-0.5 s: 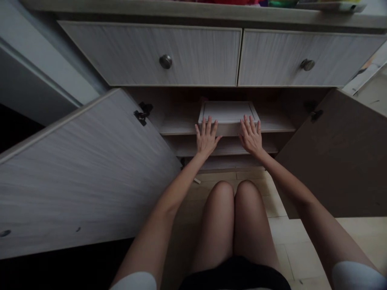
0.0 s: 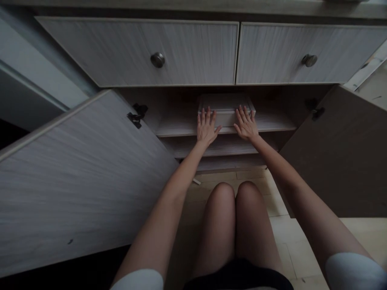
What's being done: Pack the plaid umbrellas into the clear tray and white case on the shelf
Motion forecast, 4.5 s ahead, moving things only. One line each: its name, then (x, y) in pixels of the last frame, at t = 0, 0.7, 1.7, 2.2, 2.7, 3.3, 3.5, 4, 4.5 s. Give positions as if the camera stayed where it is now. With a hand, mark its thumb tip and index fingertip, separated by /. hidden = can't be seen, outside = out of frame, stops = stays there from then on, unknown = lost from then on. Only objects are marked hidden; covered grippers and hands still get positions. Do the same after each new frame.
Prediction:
left-hinged wood-grain cabinet door: (83, 184) (83, 184) (83, 184) (80, 185) (158, 162) (182, 137) (184, 135) (184, 132) (183, 131)
right-hinged wood-grain cabinet door: (342, 157) (342, 157) (342, 157) (326, 153) (313, 149) (279, 131) (277, 129) (274, 129) (273, 128)
left hand: (222, 126)/(215, 111) (222, 115)/(215, 102) unknown
right hand: (233, 124)/(236, 110) (232, 114)/(234, 101) (301, 169)/(294, 165) unknown

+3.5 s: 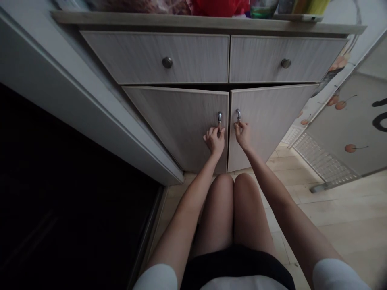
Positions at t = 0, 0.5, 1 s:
left hand: (223, 129)/(222, 131) (224, 121)/(223, 123) (224, 121)/(222, 120)
right hand: (236, 124)/(234, 125) (232, 117)/(231, 117) (232, 118)/(233, 117)

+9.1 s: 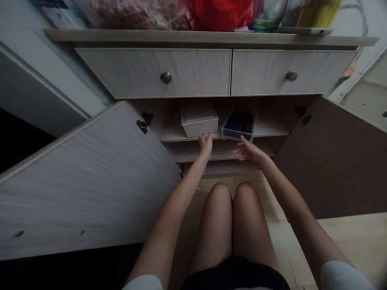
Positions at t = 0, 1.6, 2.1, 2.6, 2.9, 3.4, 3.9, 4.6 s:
clear plastic tray: (239, 125) (234, 125) (235, 125) (233, 123) (233, 123) (233, 123) (230, 125) (228, 119)
black plaid folded umbrella: (248, 122) (277, 116) stops
navy and white plaid folded umbrella: (239, 122) (240, 115) (255, 119) (250, 116) (250, 116) (261, 113) (267, 117) (267, 117)
blue plaid folded umbrella: (230, 122) (222, 120) (222, 120) (222, 120) (222, 120) (222, 120) (229, 117) (250, 122)
left hand: (210, 130)/(206, 131) (233, 135)/(229, 134) (232, 135)/(229, 134) (231, 135)/(228, 135) (230, 135)/(228, 134) (231, 135)/(229, 132) (225, 134)/(223, 133) (225, 127)/(224, 125)
right hand: (239, 135)/(235, 144) (239, 118)/(239, 113) (250, 107)/(252, 101) (249, 122)/(249, 118) (247, 126)/(247, 120) (255, 119)/(254, 115) (226, 115)/(225, 115) (229, 123)/(231, 119)

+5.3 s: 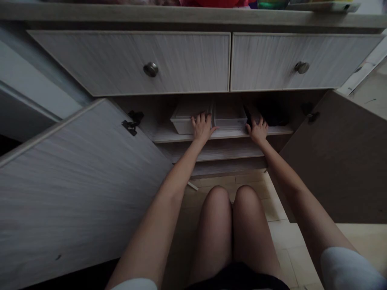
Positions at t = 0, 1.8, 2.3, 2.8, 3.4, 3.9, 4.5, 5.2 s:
white plastic case: (192, 115) (197, 122) stops
blue plaid folded umbrella: (250, 118) (270, 122) stops
left-hinged wood-grain cabinet door: (80, 193) (123, 185) (178, 151) (179, 142) (179, 140) (180, 143) stops
right-hinged wood-grain cabinet door: (340, 160) (323, 166) (279, 144) (273, 137) stops
left hand: (217, 126)/(210, 115) (98, 266)/(102, 244) (216, 164)/(215, 166) (225, 137)/(224, 139) (226, 135)/(223, 132) (220, 199)/(220, 191) (204, 120)/(222, 147) unknown
right hand: (246, 124)/(252, 116) (359, 211)/(341, 189) (252, 155)/(248, 154) (236, 133)/(236, 131) (234, 134)/(235, 129) (247, 196)/(243, 191) (256, 121)/(245, 144) (261, 137)/(242, 148)

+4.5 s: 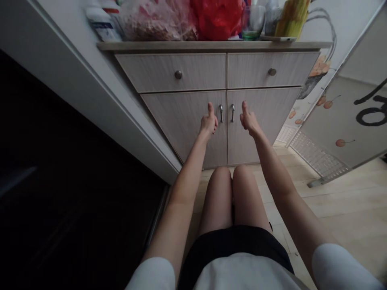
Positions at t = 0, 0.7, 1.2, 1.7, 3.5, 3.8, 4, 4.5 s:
left-hinged wood-grain cabinet door: (190, 127) (190, 127) (191, 127) (190, 127) (159, 153) (149, 156) (143, 156) (130, 157)
right-hinged wood-grain cabinet door: (259, 124) (259, 124) (259, 125) (260, 124) (296, 140) (309, 142) (318, 141) (321, 142)
right hand: (241, 103)/(236, 122) (247, 118)/(236, 131) (232, 109)/(231, 111) (232, 113)/(229, 114) (316, 155)/(309, 156) (340, 155)/(332, 158) (350, 150)/(349, 156) outside/(381, 152)

